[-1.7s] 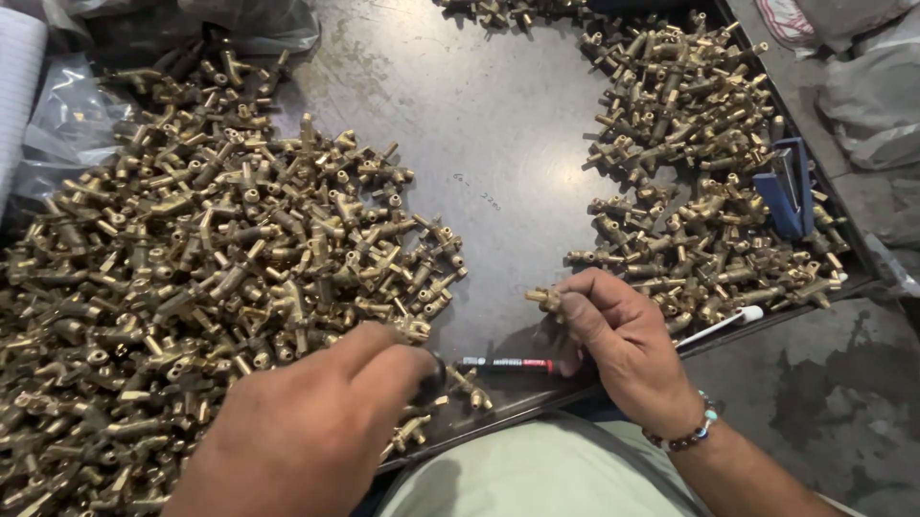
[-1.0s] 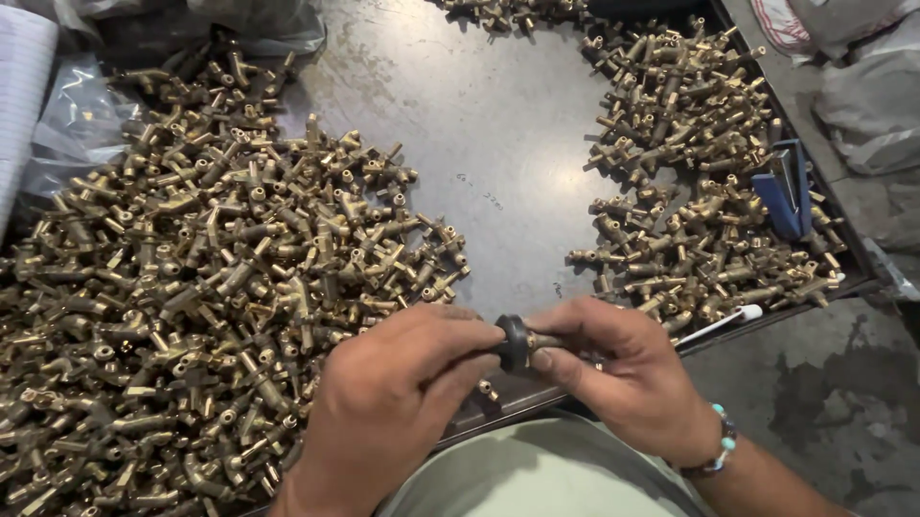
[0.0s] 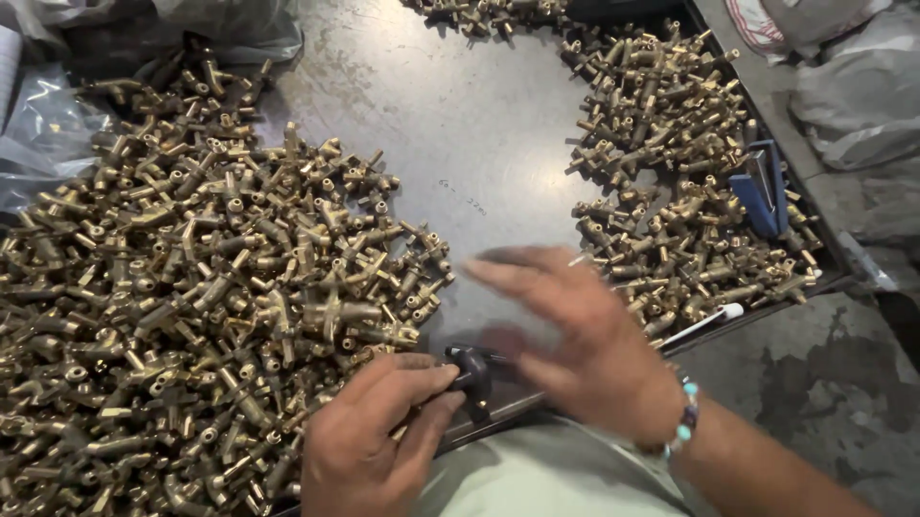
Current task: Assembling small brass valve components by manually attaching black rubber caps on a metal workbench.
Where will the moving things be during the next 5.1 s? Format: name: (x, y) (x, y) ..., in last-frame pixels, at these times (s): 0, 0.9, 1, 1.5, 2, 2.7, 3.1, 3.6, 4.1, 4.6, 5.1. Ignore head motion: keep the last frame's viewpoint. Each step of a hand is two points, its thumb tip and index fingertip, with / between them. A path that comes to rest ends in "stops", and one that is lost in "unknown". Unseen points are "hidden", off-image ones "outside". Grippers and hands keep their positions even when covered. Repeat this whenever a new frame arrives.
black round knob cap: (471, 373) (502, 338) (503, 336) (499, 342) (486, 358) (507, 361) (509, 352) (453, 354) (468, 350) (481, 356) (499, 347)
black marker with red band: (523, 360) (523, 360) (523, 360) (523, 360) (523, 360) (523, 360) (523, 360) (523, 360) (523, 360) (510, 348) (489, 313)
brass valve: hidden (545, 327) (546, 323) (541, 337) (552, 359) (559, 359) (548, 347) (501, 267) hidden hidden hidden
brass valve: hidden hidden hidden hidden hidden hidden hidden hidden (594, 338) (572, 331) (565, 308)
left hand: (454, 400)/(446, 373) (480, 358)/(470, 331) (481, 356)/(474, 328) (474, 367)/(476, 335) (468, 361)/(473, 351) (483, 378)/(487, 348) (484, 375)/(487, 342) (437, 373)/(431, 356) (449, 373)/(442, 349) (464, 381)/(457, 355) (483, 370)/(474, 338)
right hand: (481, 355)/(464, 263) (556, 336)/(548, 318) (555, 333)/(545, 319) (550, 353)/(547, 327) (539, 372)/(538, 357) (549, 382)/(545, 347) (547, 364)/(540, 342) (545, 291)/(527, 255) (603, 306)/(597, 273) (585, 344)/(566, 326) (580, 321)/(575, 297)

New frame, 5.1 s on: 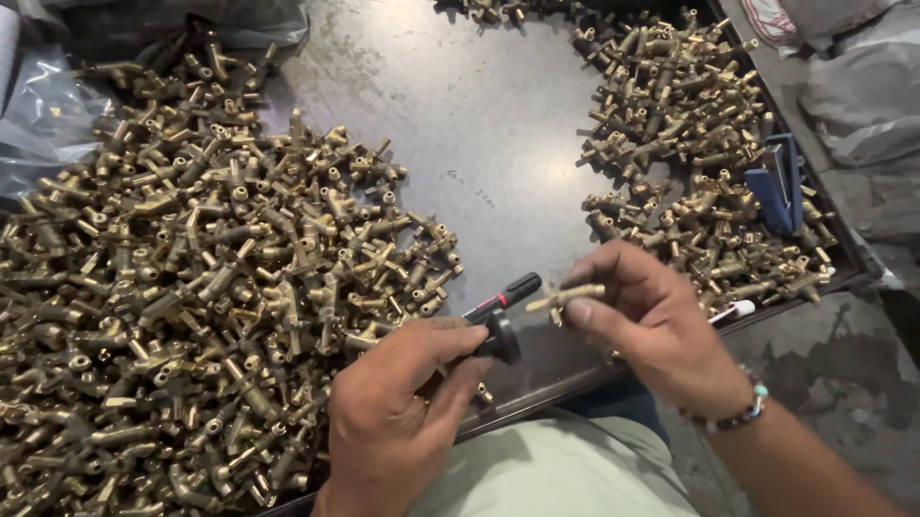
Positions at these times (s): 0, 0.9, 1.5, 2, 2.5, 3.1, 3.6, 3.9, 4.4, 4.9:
black round knob cap: (500, 339) (497, 351) (470, 333) (491, 356) (507, 358) (496, 325) (498, 358) (508, 332) (513, 377) (511, 398)
brass valve: (566, 299) (530, 344) (529, 269) (304, 289) stops
brass valve: hidden hidden hidden hidden (571, 247) (545, 310) (533, 348) (545, 329) (547, 378) (547, 391)
left hand: (483, 363)/(475, 331) (476, 362)/(481, 345) (456, 355)/(451, 335) (469, 376)/(469, 353) (486, 383)/(485, 354) (476, 350)/(465, 320) (471, 362)/(476, 353) (492, 360)/(487, 330) (484, 398)/(482, 378) (492, 444)/(495, 417)
right hand: (582, 312)/(576, 287) (546, 360)/(541, 341) (546, 279)/(528, 267) (592, 230)/(600, 208) (560, 261)/(572, 243) (568, 317)/(559, 295) (548, 361)/(540, 345) (557, 345)/(549, 319) (559, 391)/(544, 374) (560, 404)/(551, 384)

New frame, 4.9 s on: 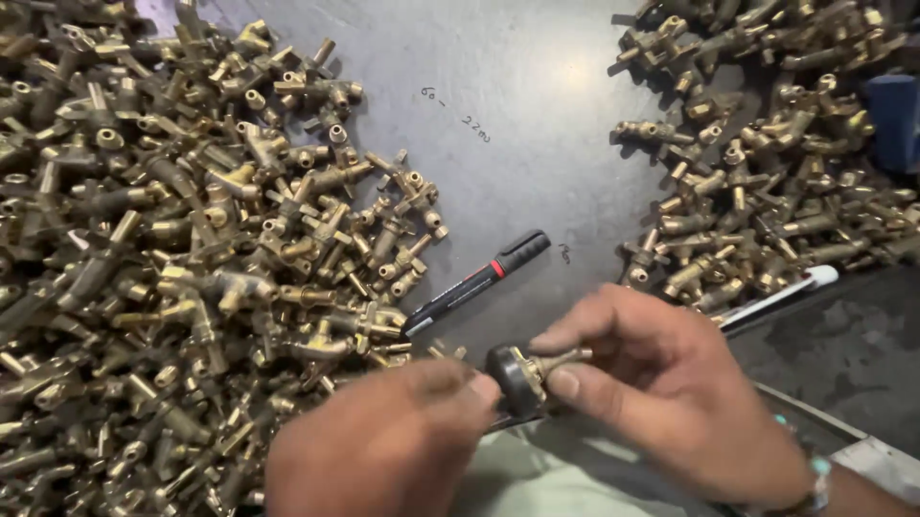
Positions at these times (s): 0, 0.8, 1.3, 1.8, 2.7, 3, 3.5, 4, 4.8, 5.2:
black round knob cap: (510, 382) (482, 355) (488, 362) (507, 358) (515, 363) (520, 365) (529, 365) (565, 349) (578, 379) (520, 347)
brass valve: (551, 365) (460, 227) hidden hidden hidden hidden hidden hidden hidden hidden
brass valve: hidden hidden hidden hidden hidden hidden (720, 221) (612, 332) (599, 335) (573, 313)
left hand: (486, 436)/(490, 408) (458, 370)/(449, 366) (464, 380)/(462, 364) (487, 380)/(479, 357) (493, 391)/(492, 360) (501, 393)/(498, 364) (503, 397)/(499, 364) (526, 382)/(530, 352) (526, 414)/(552, 402) (489, 377)/(480, 339)
right hand: (566, 381)/(556, 356) (543, 358)/(510, 222) (715, 139)/(773, 28) (681, 198)/(682, 156) (657, 231)/(647, 173) (675, 233)/(669, 187) (703, 236)/(722, 201) (634, 305)/(613, 312) (625, 323)/(609, 327) (599, 329)/(576, 312)

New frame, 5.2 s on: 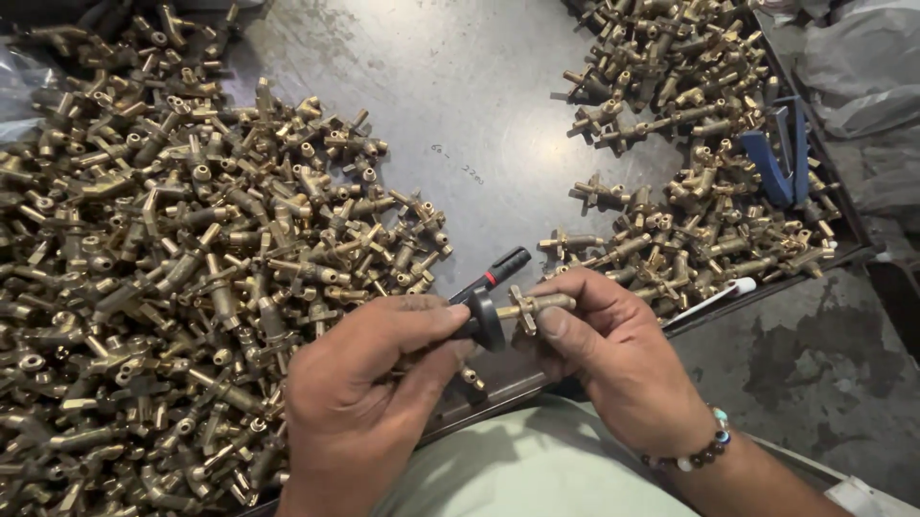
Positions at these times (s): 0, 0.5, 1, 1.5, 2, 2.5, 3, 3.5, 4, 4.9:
black round knob cap: (484, 320) (487, 358) (487, 351) (440, 346) (494, 315) (487, 345) (487, 323) (448, 327) (482, 320) (489, 340)
brass valve: (533, 307) (524, 353) (523, 340) hidden hidden hidden hidden hidden hidden hidden
brass valve: (572, 244) (572, 244) (572, 244) (572, 244) (540, 301) (520, 341) (529, 309) hidden hidden hidden
brass valve: (601, 195) (601, 195) (601, 195) (601, 195) (601, 195) (601, 195) (601, 195) (601, 195) (572, 246) (528, 330)
left hand: (463, 347)/(454, 312) (459, 362)/(467, 339) (454, 374)/(468, 359) (424, 378)/(415, 351) (471, 338)/(463, 306) (463, 354)/(469, 339) (472, 355)/(471, 331) (433, 354)/(416, 329) (462, 347)/(454, 317) (472, 366)/(470, 343)
right hand: (553, 317)/(537, 308) (535, 373)/(529, 334) (528, 337)/(515, 349) (576, 245)/(575, 190) (561, 317)/(547, 293) (537, 348)/(519, 319) (554, 307)/(536, 305) (608, 203)/(618, 160) (593, 260)/(583, 223) (534, 345)/(521, 327)

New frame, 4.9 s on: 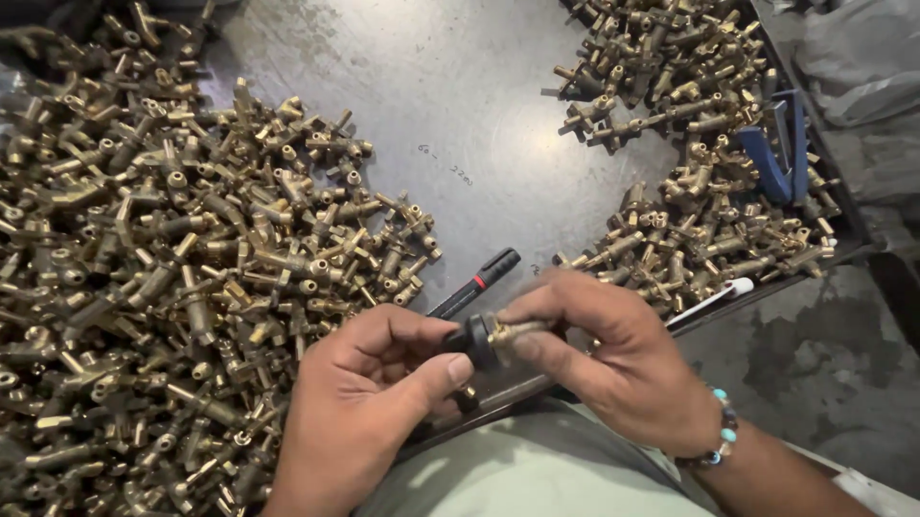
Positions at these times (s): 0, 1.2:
right hand: (523, 346)/(511, 328) (563, 287)/(564, 275)

